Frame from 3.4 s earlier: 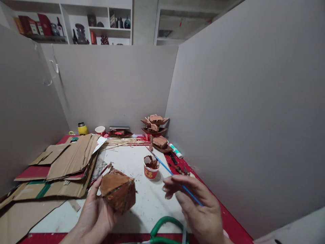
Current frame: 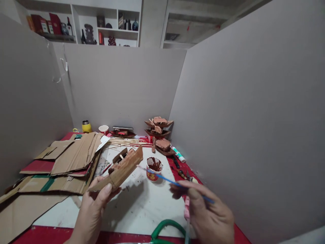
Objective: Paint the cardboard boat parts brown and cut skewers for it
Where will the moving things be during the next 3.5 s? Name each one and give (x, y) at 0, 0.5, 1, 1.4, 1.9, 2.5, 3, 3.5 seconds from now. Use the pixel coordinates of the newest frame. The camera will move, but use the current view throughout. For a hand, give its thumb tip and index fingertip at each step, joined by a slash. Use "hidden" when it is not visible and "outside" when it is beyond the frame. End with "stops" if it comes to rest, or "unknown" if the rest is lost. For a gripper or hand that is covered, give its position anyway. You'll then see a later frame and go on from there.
cardboard boat: (119, 171) (118, 169) (119, 170) (118, 171) (124, 175) stops
blue paintbrush: (175, 184) (164, 163) (165, 162) (176, 161) (181, 174) (167, 189) (163, 188) (164, 193)
left hand: (109, 182)/(112, 179) (107, 179)/(112, 172) (107, 179)/(107, 170) (111, 181)/(109, 169) (113, 179)/(114, 170) (113, 180)/(113, 170) (114, 182)/(117, 175) (117, 184)/(122, 186)
right hand: (187, 190)/(179, 184) (162, 161)/(161, 165) (167, 159)/(165, 162) (180, 159)/(177, 161) (197, 173)/(189, 173) (181, 189)/(174, 188) (177, 193)/(172, 189) (179, 200)/(172, 195)

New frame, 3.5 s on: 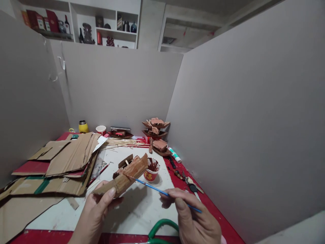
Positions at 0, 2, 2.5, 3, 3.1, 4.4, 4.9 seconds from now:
blue paintbrush: (162, 192) hidden hidden (168, 189) (172, 183) (176, 178) (165, 202)
left hand: (115, 184)/(120, 187) (111, 181)/(112, 171) (114, 182)/(117, 181) (116, 184)/(118, 191) (117, 184)/(118, 191) (119, 189)/(120, 189) (117, 187)/(121, 189)

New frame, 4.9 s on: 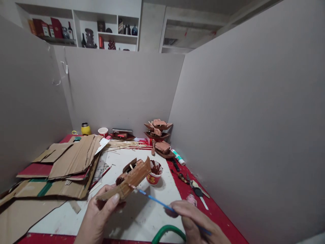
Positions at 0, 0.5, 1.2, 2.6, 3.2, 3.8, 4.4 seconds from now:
cardboard boat: (129, 179) (129, 178) (128, 179) (127, 179) (125, 177) stops
blue paintbrush: (169, 208) (171, 195) hidden (176, 192) (194, 181) (158, 166) (172, 165)
left hand: (118, 191)/(123, 193) (118, 192)/(122, 192) (117, 186)/(117, 177) (113, 186)/(116, 180) (111, 184)/(112, 177) (108, 184)/(111, 179) (111, 185)/(113, 177)
right hand: (183, 216)/(173, 209) (182, 204)/(175, 197) unknown

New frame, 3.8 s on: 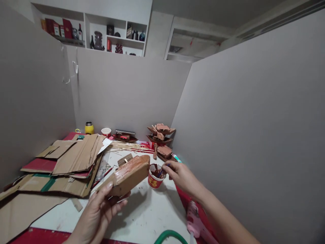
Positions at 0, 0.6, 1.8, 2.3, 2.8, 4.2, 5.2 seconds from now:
cardboard boat: (127, 176) (128, 176) (133, 179) (133, 179) (132, 179) (131, 179) (130, 177)
blue paintbrush: (162, 169) (177, 169) (173, 188) (185, 195) (174, 199) (172, 198) (176, 190)
left hand: (114, 183)/(116, 178) (116, 184)/(117, 176) (119, 184)/(119, 180) (119, 185)/(119, 180) (118, 186)/(119, 181) (119, 188)/(122, 183) (118, 183)/(121, 180)
right hand: (162, 166)/(162, 173) (182, 164)/(180, 169) (188, 189)/(179, 188) (197, 202)/(190, 197) (186, 208)/(178, 200) (182, 208)/(174, 200) (185, 199)/(179, 191)

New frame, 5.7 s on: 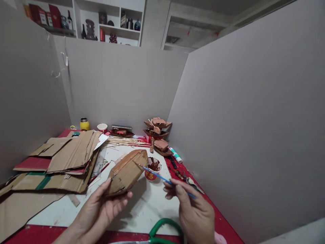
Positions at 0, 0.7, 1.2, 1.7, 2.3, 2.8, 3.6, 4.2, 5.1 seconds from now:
cardboard boat: (126, 172) (133, 177) (132, 174) (131, 175) (132, 172) (134, 173) stops
blue paintbrush: (165, 180) (171, 174) (169, 179) (169, 175) (169, 181) (161, 191) (174, 179) (181, 179) (179, 180)
left hand: (114, 179)/(121, 178) (122, 185)/(124, 184) (122, 184)/(124, 184) (121, 182)/(123, 184) (118, 183)/(121, 183) (119, 186)/(124, 184) (120, 185)/(124, 185) (122, 186)/(129, 184) (121, 185)/(126, 187)
right hand: (174, 186)/(169, 181) (181, 177)/(176, 176) (182, 182)/(176, 181) (181, 180)/(177, 176) (182, 187)/(177, 183) (175, 191)/(169, 188) (186, 183)/(180, 181) (193, 185)/(187, 182) (193, 184)/(185, 181)

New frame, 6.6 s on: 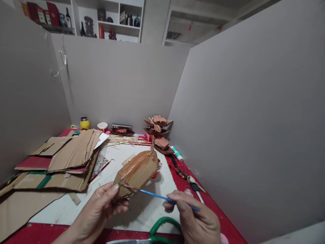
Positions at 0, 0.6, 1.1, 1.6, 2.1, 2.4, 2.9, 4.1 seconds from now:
blue paintbrush: (162, 197) (170, 191) (169, 193) (167, 195) (177, 179) (172, 183) (177, 183) (169, 197)
left hand: (120, 185)/(127, 185) (119, 186)/(122, 184) (118, 184)/(119, 184) (118, 184)/(118, 184) (118, 185)/(119, 185) (119, 185)/(122, 185) (117, 183)/(119, 183) (119, 185)/(124, 183)
right hand: (178, 199)/(171, 196) (182, 194)/(175, 192) (182, 194)/(177, 192) (179, 203)/(174, 195) (186, 193)/(183, 185) (181, 198)/(177, 190) (187, 196)/(182, 189) (184, 202)/(176, 196)

